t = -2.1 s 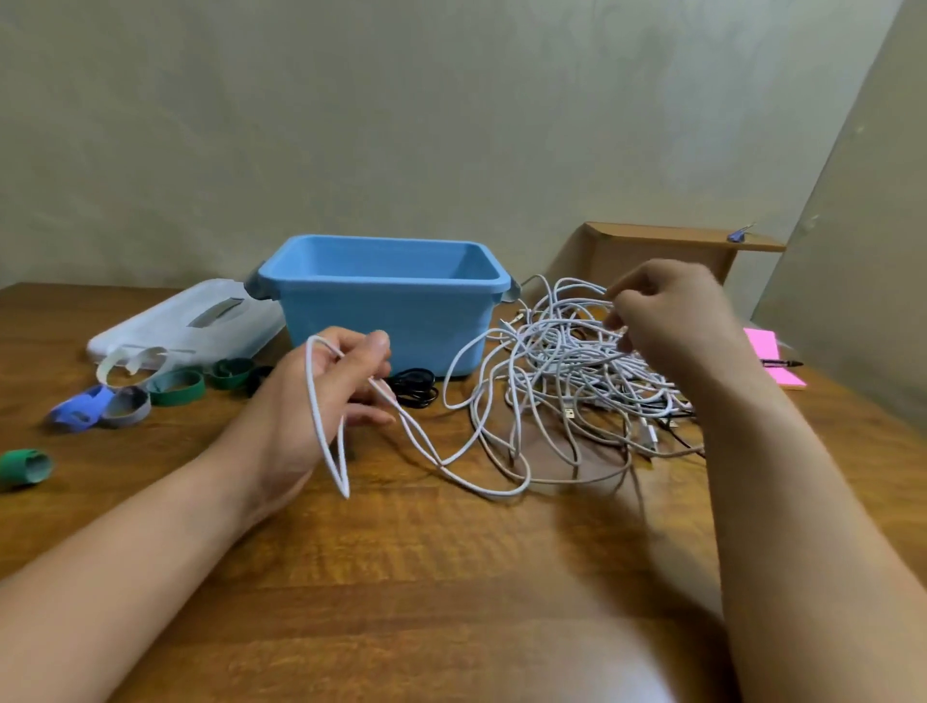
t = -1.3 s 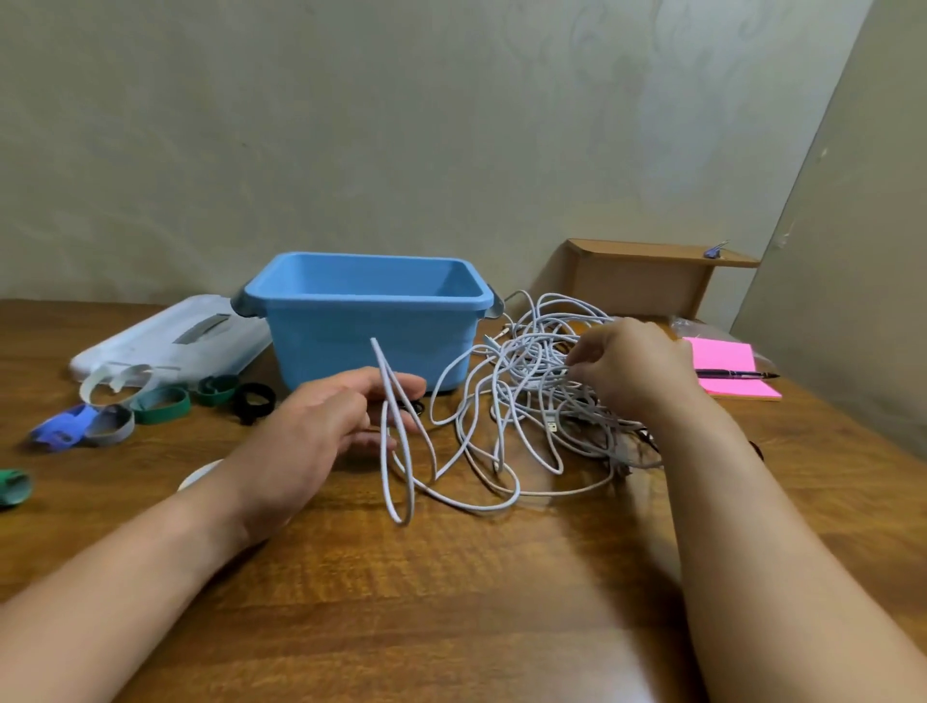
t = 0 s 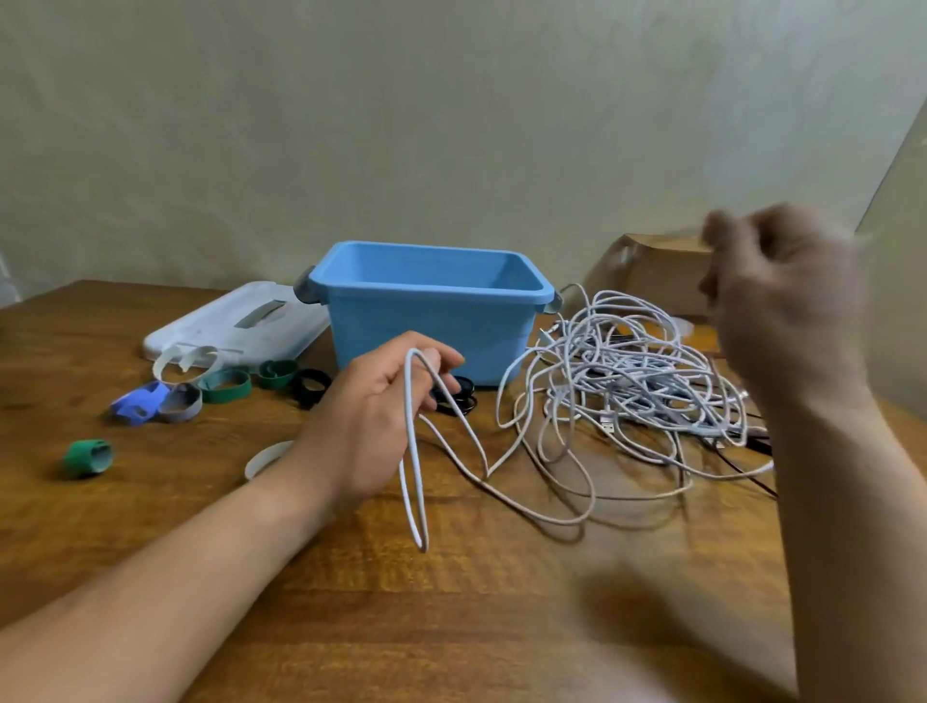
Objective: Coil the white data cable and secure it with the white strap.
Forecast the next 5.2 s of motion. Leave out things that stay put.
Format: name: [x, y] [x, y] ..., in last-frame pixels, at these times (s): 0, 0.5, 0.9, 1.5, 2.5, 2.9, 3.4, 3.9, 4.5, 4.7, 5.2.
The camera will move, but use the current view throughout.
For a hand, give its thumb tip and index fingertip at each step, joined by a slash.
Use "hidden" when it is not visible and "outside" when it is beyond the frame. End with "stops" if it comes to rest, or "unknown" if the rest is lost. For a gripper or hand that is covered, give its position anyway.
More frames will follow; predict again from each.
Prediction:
white data cable: [442, 449] [459, 447] [419, 426] [417, 436] [468, 452] [429, 445] [382, 438] [456, 457] [450, 460] [422, 454] [415, 445]
left hand: [429, 346]/[462, 363] [475, 375]/[461, 278] [373, 283]/[398, 312] [441, 372]/[455, 308] [484, 404]/[446, 278] [303, 269]/[393, 298] [244, 224]/[310, 293] [448, 338]/[437, 369] [435, 324]/[449, 369] [379, 282]/[389, 332] [465, 366]/[469, 398]
right hand: [718, 212]/[702, 257] [511, 305]/[507, 321] [521, 329]/[535, 354] [455, 326]/[458, 381] [475, 312]/[436, 371] [500, 310]/[485, 315] [462, 417]/[479, 433] [493, 289]/[462, 371] [460, 330]/[465, 345] [465, 323]/[452, 369] [445, 337]/[480, 351]

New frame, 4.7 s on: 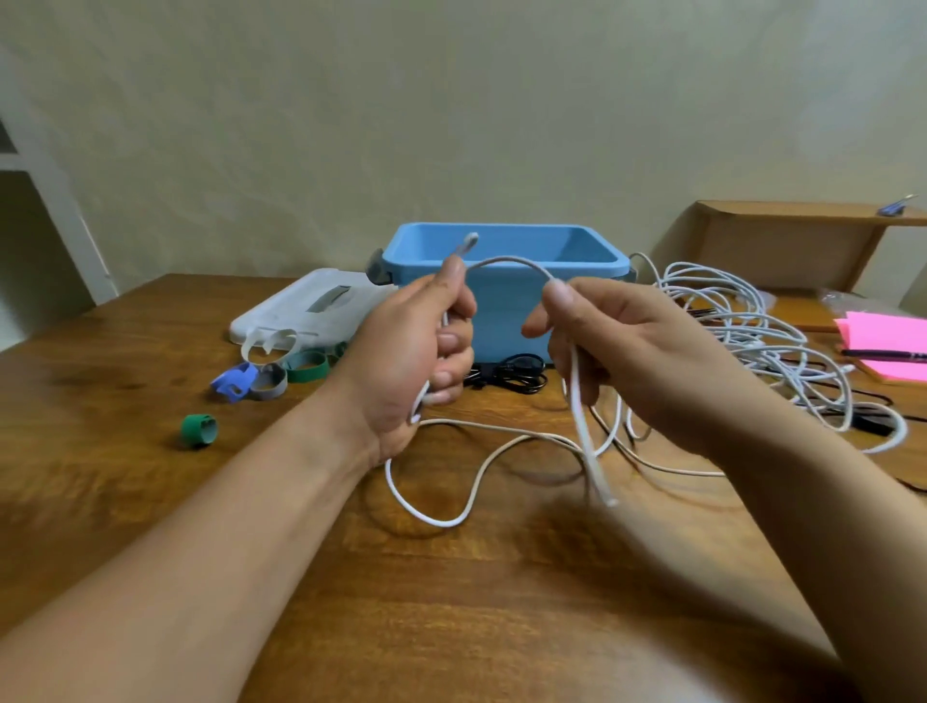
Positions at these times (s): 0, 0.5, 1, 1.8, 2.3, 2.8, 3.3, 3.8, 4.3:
white data cable: [507, 428] [501, 418] [429, 307] [539, 346] [513, 314] [364, 234] [410, 263] [484, 304] [525, 351]
left hand: [459, 257]/[470, 307] [550, 338]/[554, 371] [337, 235]/[354, 233] [565, 343]/[568, 383] [548, 322]/[557, 370] [401, 218]/[427, 255] [451, 257]/[435, 292] [502, 314]/[508, 335] [545, 370]/[534, 398]
right hand: [552, 294]/[535, 343] [531, 308]/[564, 323] [532, 358]/[543, 388] [547, 289]/[565, 309] [565, 269]/[558, 268] [444, 462]/[428, 408] [491, 394]/[519, 398] [525, 383]/[532, 389] [542, 338]/[560, 345]

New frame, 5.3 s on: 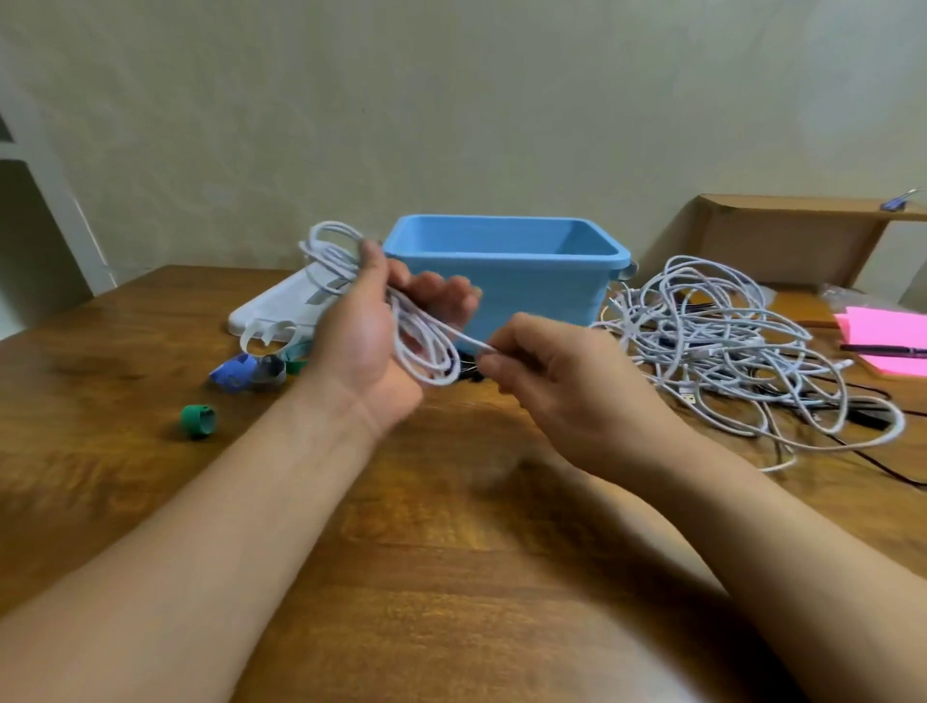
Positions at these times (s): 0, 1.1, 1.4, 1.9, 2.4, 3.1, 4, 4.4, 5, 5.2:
white data cable: [398, 312] [509, 351] [442, 290] [478, 308] [302, 268] [514, 349] [469, 317] [542, 358] [605, 314] [594, 312]
left hand: [368, 242]/[402, 281] [547, 362]/[534, 392] [496, 293]/[487, 340] [525, 284]/[517, 329] [282, 192]/[316, 242] [554, 353]/[563, 383] [491, 297]/[499, 317] [603, 372]/[600, 416] [567, 365]/[572, 357] [574, 358]/[572, 359]
right hand: [487, 365]/[496, 372] [533, 366]/[559, 344] [612, 285]/[624, 307] [509, 335]/[512, 359] [574, 322]/[591, 351] [554, 303]/[568, 321] [514, 331]/[532, 378] [517, 315]/[488, 306] [593, 238]/[584, 302] [574, 242]/[568, 307]

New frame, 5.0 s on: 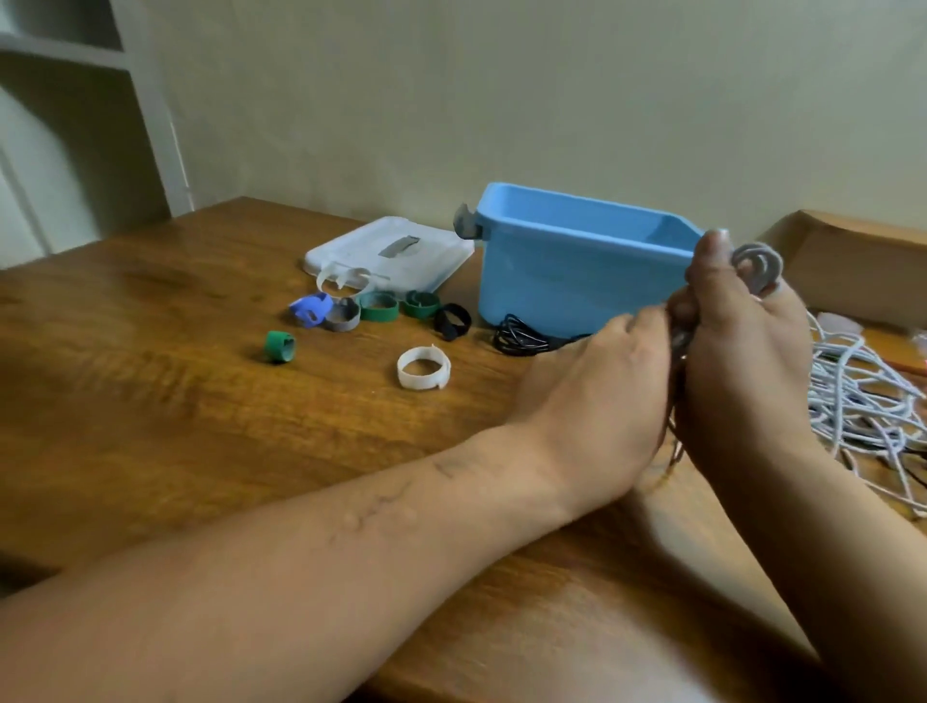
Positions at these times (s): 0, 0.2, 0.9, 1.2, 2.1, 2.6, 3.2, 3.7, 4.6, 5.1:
white data cable: [717, 312] [707, 307] [412, 149] [520, 216] [531, 253] [563, 267] [550, 286] [577, 281] [579, 252] [631, 308]
white strap: [423, 368] [423, 368] [401, 387] [560, 293] [605, 256] [616, 284] [640, 221] [546, 308] [582, 261] [612, 324]
left hand: [662, 357]/[668, 350] [673, 351]/[665, 352] [426, 160]/[427, 201] [526, 224]/[532, 263] [538, 298]/[549, 280] [563, 299]/[584, 278] [557, 306]/[561, 321] [571, 338]/[570, 335] [557, 235]/[587, 275] [611, 287]/[604, 311]
right hand: [721, 231]/[696, 296] [702, 230]/[681, 297] [398, 392]/[402, 386] [584, 280]/[572, 289] [647, 284]/[641, 284] [641, 321]/[623, 316] [642, 270]/[613, 258] [567, 294]/[572, 339] [603, 282]/[587, 296] [607, 315]/[601, 309]

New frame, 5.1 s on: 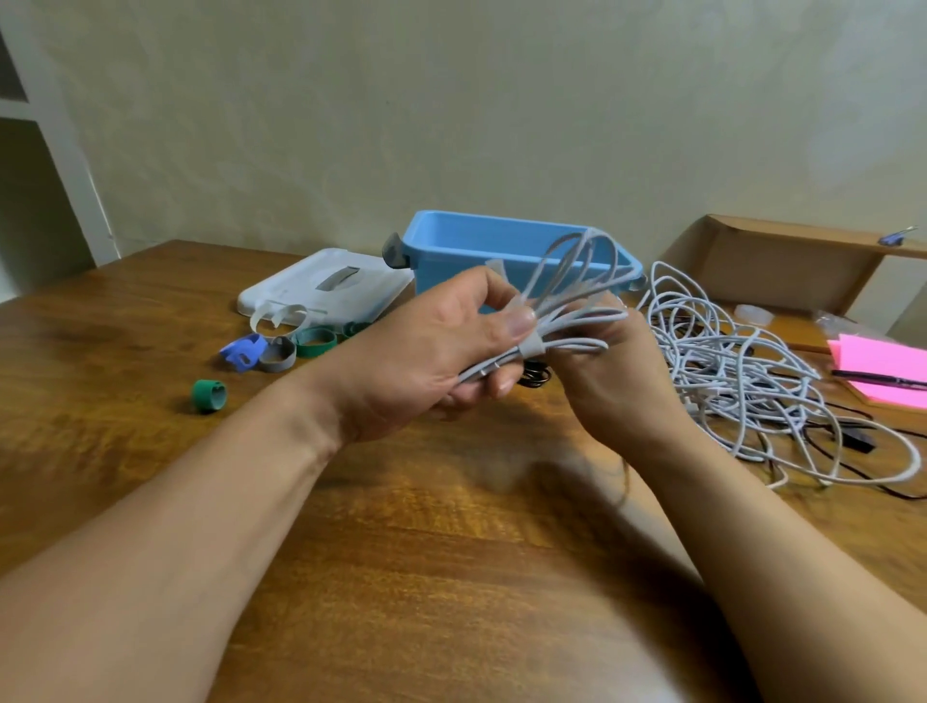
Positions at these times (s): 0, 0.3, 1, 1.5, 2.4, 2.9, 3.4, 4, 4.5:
white data cable: [543, 326] [552, 398] [507, 381] [476, 309] [511, 301] [520, 303] [539, 363] [516, 353] [510, 374]
white strap: [530, 342] [521, 338] [532, 341] [484, 314] [493, 293] [500, 294] [541, 359] [520, 349] [509, 374]
left hand: [521, 309]/[522, 330] [524, 372]/[508, 405] [515, 356]/[490, 407] [473, 297]/[481, 315] [496, 289]/[534, 320] [500, 291]/[510, 316] [522, 329]/[536, 359] [511, 328]/[512, 352] [503, 393]/[514, 368]
right hand: [529, 332]/[521, 328] [542, 353]/[513, 325] [510, 334]/[511, 329] [506, 348]/[500, 340] [517, 306]/[489, 347] [517, 307]/[503, 340] [519, 318]/[528, 332] [542, 279]/[509, 323] [527, 382]/[545, 342]

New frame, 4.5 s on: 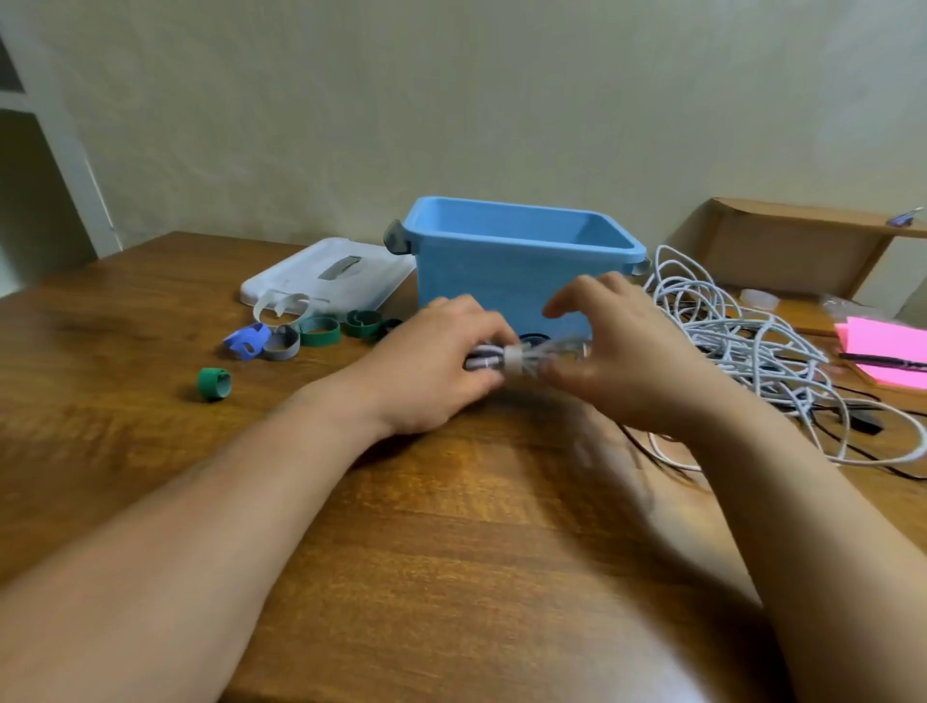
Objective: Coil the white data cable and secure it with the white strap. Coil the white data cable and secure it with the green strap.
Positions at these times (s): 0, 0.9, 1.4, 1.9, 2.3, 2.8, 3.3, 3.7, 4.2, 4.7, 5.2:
white data cable: [514, 358] [540, 365] stops
white data cable: hidden hidden hidden hidden hidden hidden [802, 103] [758, 148] [633, 214] [583, 210] [589, 267]
left hand: [507, 379]/[518, 353] [501, 325]/[513, 293] [506, 315]/[517, 321] [529, 325]/[542, 335] [532, 327]/[546, 334] [694, 416]/[687, 370] [672, 89]/[765, 24] [602, 62]/[665, 16] [516, 236]/[544, 232] [493, 255]/[515, 245] [595, 298]/[605, 334]
right hand: [531, 366]/[549, 327] [530, 295]/[527, 288] [728, 247]/[719, 266] [706, 360]/[695, 354] [737, 274]/[723, 279] outside [874, 372]/[853, 352] [774, 328]/[795, 396] [666, 251]/[605, 314] [585, 260]/[604, 311] [612, 245]/[584, 267]

